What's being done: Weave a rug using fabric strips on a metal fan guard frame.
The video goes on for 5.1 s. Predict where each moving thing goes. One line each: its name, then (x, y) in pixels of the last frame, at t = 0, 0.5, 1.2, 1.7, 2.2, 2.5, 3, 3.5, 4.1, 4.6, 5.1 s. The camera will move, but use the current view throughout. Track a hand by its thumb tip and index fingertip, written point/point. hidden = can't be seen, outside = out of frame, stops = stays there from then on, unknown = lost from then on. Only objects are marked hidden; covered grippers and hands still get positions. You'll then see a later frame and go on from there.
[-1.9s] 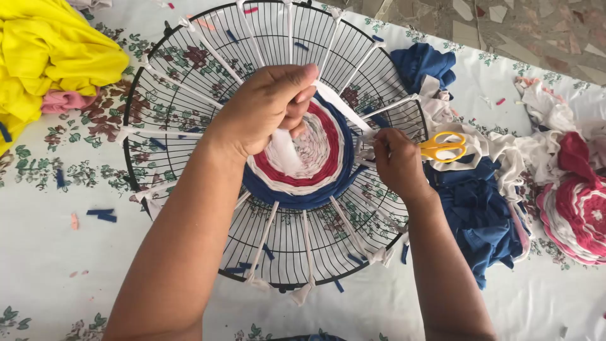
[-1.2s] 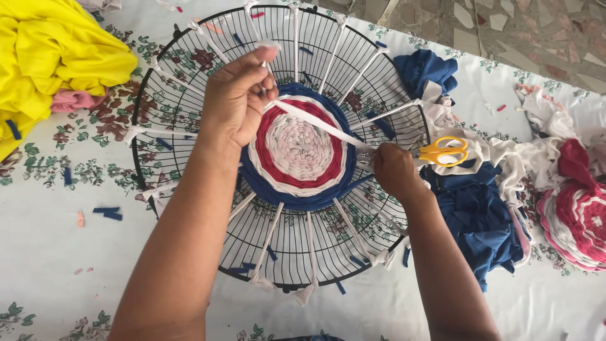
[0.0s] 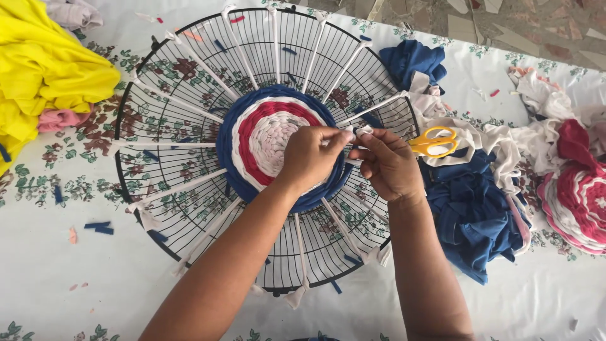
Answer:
white fabric strip: (356, 134) (362, 146) (359, 146) (357, 146) (348, 140) (351, 142) (351, 149) (350, 149) (352, 149) (351, 148) (343, 148)
left hand: (348, 136)/(349, 136) (359, 150)/(366, 138) (357, 153)/(359, 134) (355, 150)/(354, 151) (354, 158)/(358, 154) (351, 153)/(353, 148) (351, 155)/(348, 152) (349, 155)/(353, 148) (349, 151)/(357, 148) (348, 155)/(353, 147) (344, 149)/(353, 145)
right hand: (368, 135)/(369, 135) (373, 148)/(368, 151) (369, 152)/(362, 153) (355, 160)/(357, 155) (364, 156)/(361, 158) (364, 157)/(360, 157) (358, 159)/(357, 158) (353, 161)/(356, 157) (352, 160)/(356, 161) (355, 157)/(355, 156) (349, 157)/(350, 156)

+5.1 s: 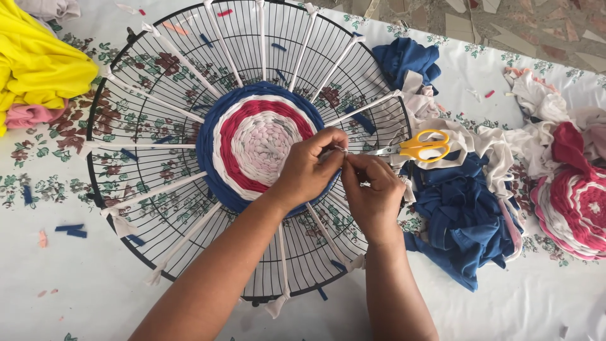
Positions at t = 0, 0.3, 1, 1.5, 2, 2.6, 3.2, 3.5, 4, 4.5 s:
white fabric strip: (341, 151) (344, 161) (342, 142) (346, 160) (344, 141) (361, 162) (358, 152) (353, 132) (334, 136) (300, 115)
left hand: (341, 152)/(350, 148) (340, 162)/(346, 161) (344, 162)/(350, 163) (345, 160)/(349, 163) (349, 163)/(351, 167) (358, 169)/(356, 163) (356, 158)/(353, 155) (360, 141)/(357, 135) (347, 99)/(364, 103) (314, 40)/(327, 44)
right hand: (346, 160)/(347, 159) (358, 161)/(374, 134) (361, 164)/(396, 131) (365, 166)/(378, 135) (364, 164)/(382, 139) (376, 162)/(390, 144) (377, 160)/(383, 151) (347, 155)/(365, 129) (334, 137)/(346, 136) (335, 151)/(338, 143)

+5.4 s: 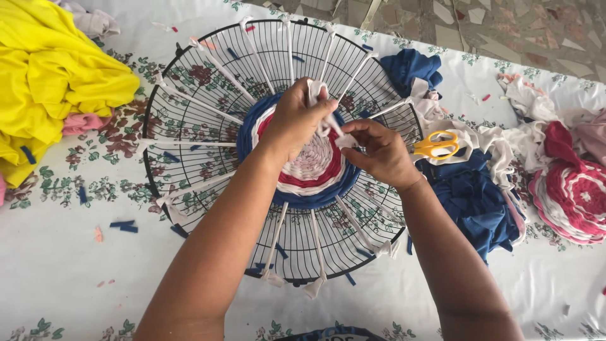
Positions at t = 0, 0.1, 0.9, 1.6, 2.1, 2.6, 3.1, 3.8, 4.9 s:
white fabric strip: (327, 112) (329, 114) (343, 120) (345, 136) (350, 136) (320, 106) (350, 130) (349, 116) (341, 123)
left hand: (334, 103)/(324, 97) (332, 96)/(319, 92) (344, 127)/(344, 76) (329, 127)/(346, 96) (342, 126)/(341, 129) (306, 89)/(305, 94) (350, 132)/(346, 132) (347, 103)/(348, 112) (343, 134)/(344, 127)
right hand: (339, 154)/(342, 131) (338, 155)/(351, 124) (356, 139)/(358, 135) (354, 140)/(354, 135) (358, 132)/(354, 128) (361, 147)/(353, 144) (361, 139)/(357, 136) (366, 132)/(369, 112) (357, 137)/(360, 130)

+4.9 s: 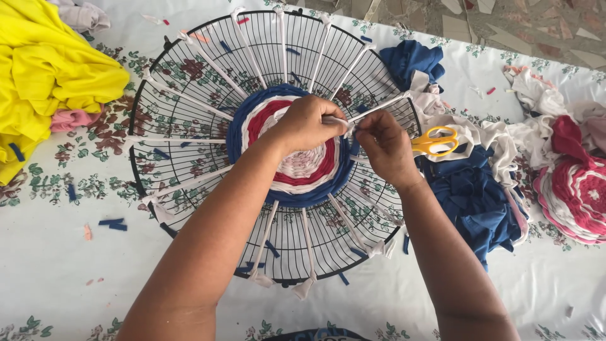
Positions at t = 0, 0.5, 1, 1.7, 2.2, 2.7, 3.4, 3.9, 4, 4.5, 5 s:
white fabric strip: (341, 121) (297, 114) (285, 122) (293, 111) (292, 112) (292, 111) (294, 109) (286, 110) (289, 110) (295, 107) (309, 103)
left hand: (343, 133)/(345, 125) (342, 125)/(347, 123) (336, 112)/(338, 114) (352, 128)/(349, 128) (343, 124)/(340, 125) (343, 136)/(341, 132) (351, 134)/(348, 139) (343, 126)/(337, 130) (343, 125)/(338, 128) (337, 127)/(331, 130) (341, 126)/(332, 130)
right hand: (358, 135)/(361, 128) (353, 129)/(353, 136) (358, 126)/(358, 133) (353, 130)/(362, 134) (354, 135)/(361, 138) (365, 132)/(360, 134) (366, 123)/(359, 133) (370, 117)/(361, 139) (371, 117)/(358, 143) (346, 140)/(356, 144) (362, 125)/(356, 136)

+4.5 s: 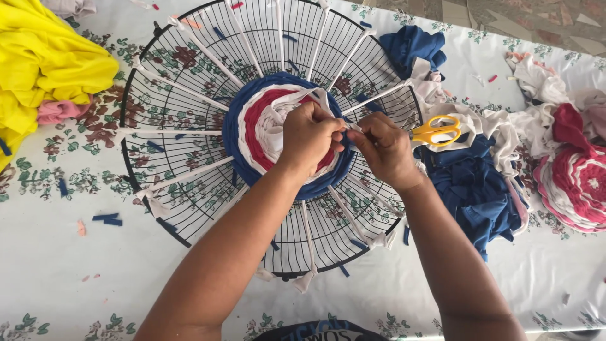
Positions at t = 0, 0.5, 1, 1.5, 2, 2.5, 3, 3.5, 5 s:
white fabric strip: (295, 99) (310, 95) (324, 99) (332, 103) (332, 102) (345, 110) (340, 100) (324, 92) (342, 98)
left hand: (339, 120)/(333, 123) (344, 119)/(334, 124) (336, 112)/(325, 112) (328, 98)/(322, 98) (325, 95)/(319, 96) (344, 100)/(337, 100) (334, 89)/(327, 92) (316, 95)/(311, 96) (337, 93)/(338, 93)
right hand: (348, 133)/(358, 138) (365, 118)/(359, 130) (350, 125)/(347, 108) (343, 123)/(347, 128) (341, 128)/(347, 136) (360, 102)/(348, 117) (343, 115)/(347, 115) (354, 110)/(353, 110) (352, 102)/(354, 106)

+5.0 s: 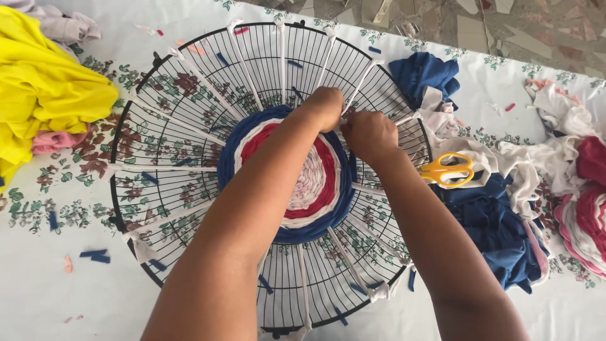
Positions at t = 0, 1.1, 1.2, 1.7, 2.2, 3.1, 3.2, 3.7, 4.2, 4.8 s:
white fabric strip: (341, 121) (260, 42) (250, 35) (335, 113) (296, 89) (314, 97) (306, 92) (300, 90) (282, 105) (286, 75)
left hand: (336, 116)/(336, 116) outside outside (315, 109)/(312, 111) (287, 30)/(281, 36) (295, 75)/(291, 78) (284, 64)/(289, 68) (279, 73)/(281, 74) (281, 80)/(265, 29) (264, 93)/(258, 88)
right hand: (350, 126)/(353, 130) (338, 132)/(346, 121) (340, 132)/(348, 117) (341, 131)/(352, 120) (341, 135)/(348, 126) (345, 132)/(345, 125) (348, 130)/(346, 123) (330, 116)/(329, 103) (282, 92)/(276, 80) (304, 67)/(306, 63)

